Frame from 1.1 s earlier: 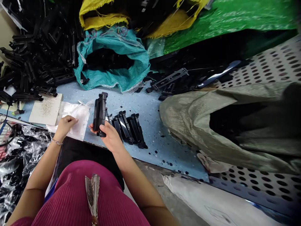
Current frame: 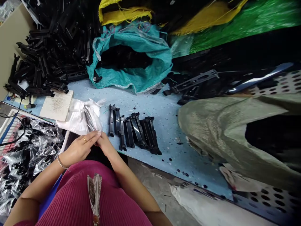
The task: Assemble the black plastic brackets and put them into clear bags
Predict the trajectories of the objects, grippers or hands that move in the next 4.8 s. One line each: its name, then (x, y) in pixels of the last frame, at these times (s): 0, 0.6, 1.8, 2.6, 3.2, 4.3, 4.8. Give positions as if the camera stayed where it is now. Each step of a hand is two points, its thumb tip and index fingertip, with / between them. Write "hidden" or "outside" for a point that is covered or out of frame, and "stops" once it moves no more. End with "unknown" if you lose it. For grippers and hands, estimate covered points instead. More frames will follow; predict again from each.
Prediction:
black plastic bracket: (113, 121) (113, 121) (108, 117) (111, 126) (102, 128) (88, 134) (48, 139)
clear plastic bag: hidden hidden (85, 119) (85, 119) (83, 120) (77, 124) (47, 135)
left hand: (88, 144)/(100, 133) (33, 154)/(35, 153) (89, 119)/(85, 121) (88, 121)/(82, 118) (77, 119)/(82, 119) (74, 140)/(78, 131) (52, 156)/(55, 151)
right hand: (90, 132)/(90, 137) (89, 144)/(85, 141) (110, 124)/(114, 122) (114, 132)/(109, 135) (104, 133)/(100, 136) (90, 136)/(88, 142) (91, 152)/(86, 143)

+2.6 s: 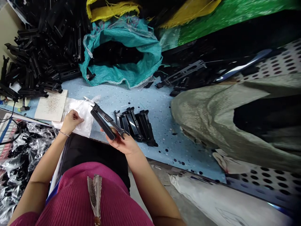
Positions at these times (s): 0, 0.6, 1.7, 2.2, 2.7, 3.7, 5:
black plastic bracket: (106, 122) (97, 125) (85, 131) (45, 141) hidden hidden hidden
black plastic bracket: (121, 122) (121, 122) (121, 122) (121, 122) (120, 128) (95, 113) hidden
black plastic bracket: (134, 124) (134, 124) (134, 124) (134, 124) (134, 124) (134, 124) (118, 120)
clear plastic bag: (81, 118) (79, 119) (73, 124) (43, 137) hidden hidden hidden
left hand: (84, 120)/(78, 117) (73, 118)/(79, 118) (71, 140)/(74, 131) (50, 158)/(53, 153) unknown
right hand: (110, 129)/(106, 132) (100, 130)/(97, 133) (87, 134)/(85, 141) (88, 150)/(83, 142) (126, 136)/(128, 131) (94, 123)/(94, 121) (116, 125)/(117, 120)

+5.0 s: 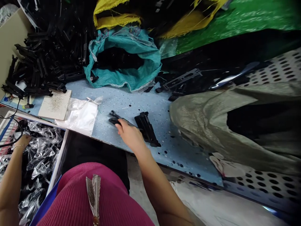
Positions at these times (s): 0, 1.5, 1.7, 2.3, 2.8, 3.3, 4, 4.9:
black plastic bracket: (119, 121) (88, 134) (91, 131) hidden hidden hidden hidden hidden
black plastic bracket: (148, 129) (148, 129) (148, 129) (148, 129) (130, 122) (119, 118) (94, 125) hidden
clear plastic bag: (83, 117) (80, 122) (80, 121) hidden hidden hidden hidden hidden
left hand: (35, 134)/(32, 138) (79, 134)/(87, 122) (76, 137)/(85, 125) (35, 161)/(28, 166) (43, 137)/(41, 139) (86, 117)/(84, 119) (77, 118)/(82, 107) unknown
right hand: (117, 125)/(118, 121) (91, 133)/(89, 136) (90, 132)/(87, 138) (121, 128)/(120, 122) (128, 125)/(127, 127) (119, 125)/(118, 122) (97, 130)/(92, 132) (94, 139)/(92, 136)

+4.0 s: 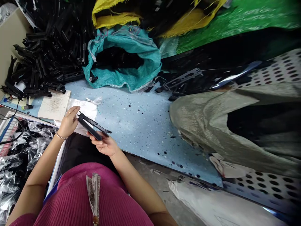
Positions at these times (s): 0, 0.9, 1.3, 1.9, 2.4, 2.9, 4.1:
black plastic bracket: hidden hidden hidden hidden hidden (131, 70) (109, 117)
right hand: (97, 131)/(92, 133) (94, 140)/(92, 137) (95, 141)/(93, 138) (125, 82)/(121, 78) (137, 52)/(133, 55) (132, 76)/(134, 73) (109, 132)/(110, 136)

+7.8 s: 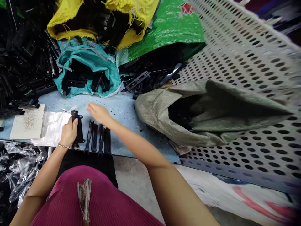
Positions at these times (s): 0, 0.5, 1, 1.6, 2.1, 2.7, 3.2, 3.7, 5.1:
black plastic bracket: (77, 128) (101, 136) stops
black plastic bracket: (97, 83) (88, 97) (81, 120) (73, 127) (92, 135) stops
black plastic bracket: hidden (104, 80) (104, 80) (104, 80) (97, 85) (81, 122) (81, 129) (80, 136) (69, 135)
left hand: (77, 119)/(76, 116) (79, 114)/(81, 109) (86, 122)/(79, 109) (76, 122)/(69, 115) (84, 126)/(81, 117) (86, 123)/(79, 111) unknown
right hand: (86, 107)/(89, 111) (93, 99)/(91, 97) (87, 103)/(88, 115) (95, 100)/(94, 102) (98, 91)/(97, 94) (88, 116)/(89, 122) (107, 137)/(108, 133) (103, 139)/(104, 129) (79, 134)/(69, 142)

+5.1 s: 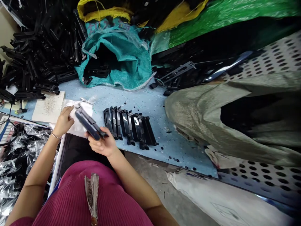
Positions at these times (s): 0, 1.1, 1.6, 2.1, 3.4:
black plastic bracket: (125, 125) (125, 125) (125, 125) (125, 125) (115, 122)
black plastic bracket: (112, 122) (103, 126) (104, 114) (96, 116) hidden
left hand: (70, 118)/(74, 106) (25, 153)/(21, 157) (83, 118)/(81, 120) (72, 118)/(76, 111) (42, 140)/(41, 143)
right hand: (97, 124)/(87, 131) (111, 115)/(103, 114) (101, 122)/(100, 120) (93, 123)/(89, 127) (119, 128)/(123, 125)

